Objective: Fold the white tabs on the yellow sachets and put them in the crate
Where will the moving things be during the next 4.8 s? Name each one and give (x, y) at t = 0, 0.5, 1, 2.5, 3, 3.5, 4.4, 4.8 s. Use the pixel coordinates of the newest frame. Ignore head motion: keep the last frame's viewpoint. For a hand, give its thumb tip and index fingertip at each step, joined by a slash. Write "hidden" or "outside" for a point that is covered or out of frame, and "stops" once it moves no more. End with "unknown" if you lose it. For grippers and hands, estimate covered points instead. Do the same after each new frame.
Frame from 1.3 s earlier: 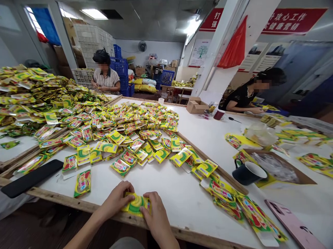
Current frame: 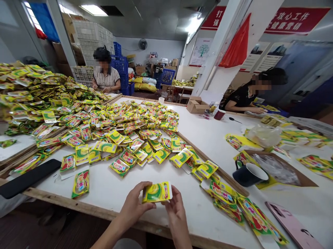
yellow sachet: (157, 192) (153, 197) (154, 206) hidden hidden hidden hidden hidden
yellow sachet: (119, 167) (119, 167) (119, 167) (119, 167) (137, 190) (149, 204) stops
left hand: (156, 205)/(154, 185) (152, 193)/(156, 192) (153, 201)/(154, 190) (135, 179)/(135, 171) (137, 201)/(137, 177) (148, 196)/(147, 182) (152, 191)/(154, 191) (152, 190)/(154, 190)
right hand: (168, 195)/(170, 185) (157, 195)/(156, 195) (159, 201)/(160, 189) unknown

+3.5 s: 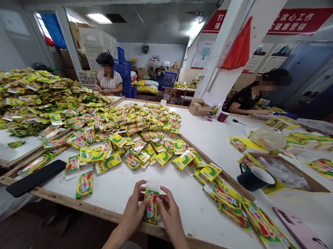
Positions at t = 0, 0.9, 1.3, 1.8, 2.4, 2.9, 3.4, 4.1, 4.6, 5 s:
yellow sachet: (151, 205) (152, 209) (152, 207) (207, 223) hidden hidden hidden hidden hidden hidden
yellow sachet: (132, 161) (132, 161) (132, 161) (132, 161) (149, 187) (158, 209) (158, 209) (159, 210) hidden hidden
left hand: (150, 197)/(149, 184) (155, 193)/(157, 193) (154, 191)/(156, 191) (140, 175)/(140, 169) (144, 179)/(146, 180) (156, 199)/(158, 195) (159, 196)/(160, 194) (159, 195)/(161, 195) (142, 168)/(142, 159) (140, 159)/(135, 150)
right hand: (158, 197)/(159, 187) (158, 196)/(156, 194) (159, 192)/(157, 194) (194, 214)/(194, 209) (175, 205)/(174, 199) (164, 201)/(162, 195) (164, 199)/(161, 194) (164, 197)/(162, 196) unknown

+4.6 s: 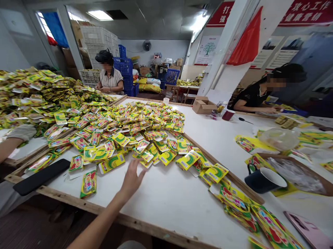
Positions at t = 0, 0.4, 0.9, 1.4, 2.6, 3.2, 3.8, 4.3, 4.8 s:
yellow sachet: (140, 147) (142, 152) (165, 207) (161, 210) (161, 211) hidden hidden hidden hidden
yellow sachet: (146, 156) (146, 156) (146, 156) (146, 156) (146, 156) (146, 155) (170, 212) stops
left hand: (146, 168)/(145, 160) (143, 159)/(138, 150) (159, 201)/(158, 187) (160, 201)/(161, 194) (162, 199)/(164, 198) (139, 161)/(148, 151) (165, 205)/(158, 187) (165, 199)/(166, 197) (164, 199)/(166, 198)

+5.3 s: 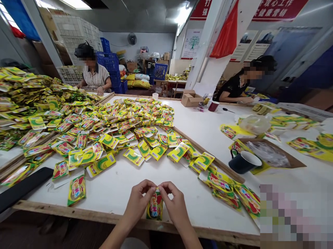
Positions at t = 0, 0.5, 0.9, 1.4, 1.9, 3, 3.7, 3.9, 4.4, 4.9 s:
yellow sachet: (155, 205) (155, 204) (155, 204) (213, 215) hidden hidden hidden hidden hidden hidden
yellow sachet: (134, 157) (134, 157) (134, 157) (134, 157) (142, 173) (152, 208) (152, 205) (152, 205) (152, 205) (149, 206)
left hand: (156, 187)/(157, 189) (156, 184)/(157, 187) (156, 191)/(158, 190) (149, 178)/(148, 164) (145, 171)/(144, 172) (152, 191)/(154, 190) (153, 184)/(154, 187) (152, 186)/(154, 188) (153, 186)/(154, 189) (151, 194)/(153, 184)
right hand: (160, 186)/(159, 190) (160, 186)/(159, 189) (161, 192)/(158, 191) (201, 211)/(202, 200) unknown

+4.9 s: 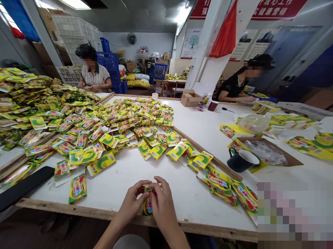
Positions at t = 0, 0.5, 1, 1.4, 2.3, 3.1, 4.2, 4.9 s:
yellow sachet: (148, 203) (148, 201) (149, 202) (149, 204) (150, 206) (157, 198) (157, 204) (157, 204)
left hand: (150, 191)/(152, 182) (149, 185)/(154, 189) (148, 184)/(150, 187) (147, 189)/(150, 189) (149, 192)/(148, 192) (157, 191)/(154, 178) (156, 195)/(155, 187) (155, 189)/(156, 189)
right hand: (155, 192)/(149, 188) (156, 194)/(148, 190) (151, 190)/(149, 187) (151, 189)/(150, 190) (153, 195)/(152, 190) (158, 193)/(160, 181) (161, 187)/(160, 190) (161, 196)/(158, 188)

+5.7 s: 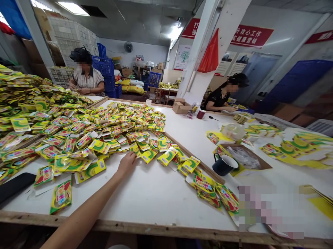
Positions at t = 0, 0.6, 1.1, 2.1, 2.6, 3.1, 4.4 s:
yellow sachet: (135, 149) (145, 206) (143, 206) (141, 207) (166, 212) hidden hidden
yellow sachet: (148, 155) (148, 155) (148, 155) (148, 155) (148, 155) (152, 161) (162, 211)
left hand: (138, 158)/(138, 156) (144, 197)/(142, 184) (141, 197)/(143, 188) (141, 197)/(142, 193) (147, 189)/(148, 181) (150, 167)/(148, 161) (151, 200)/(151, 195)

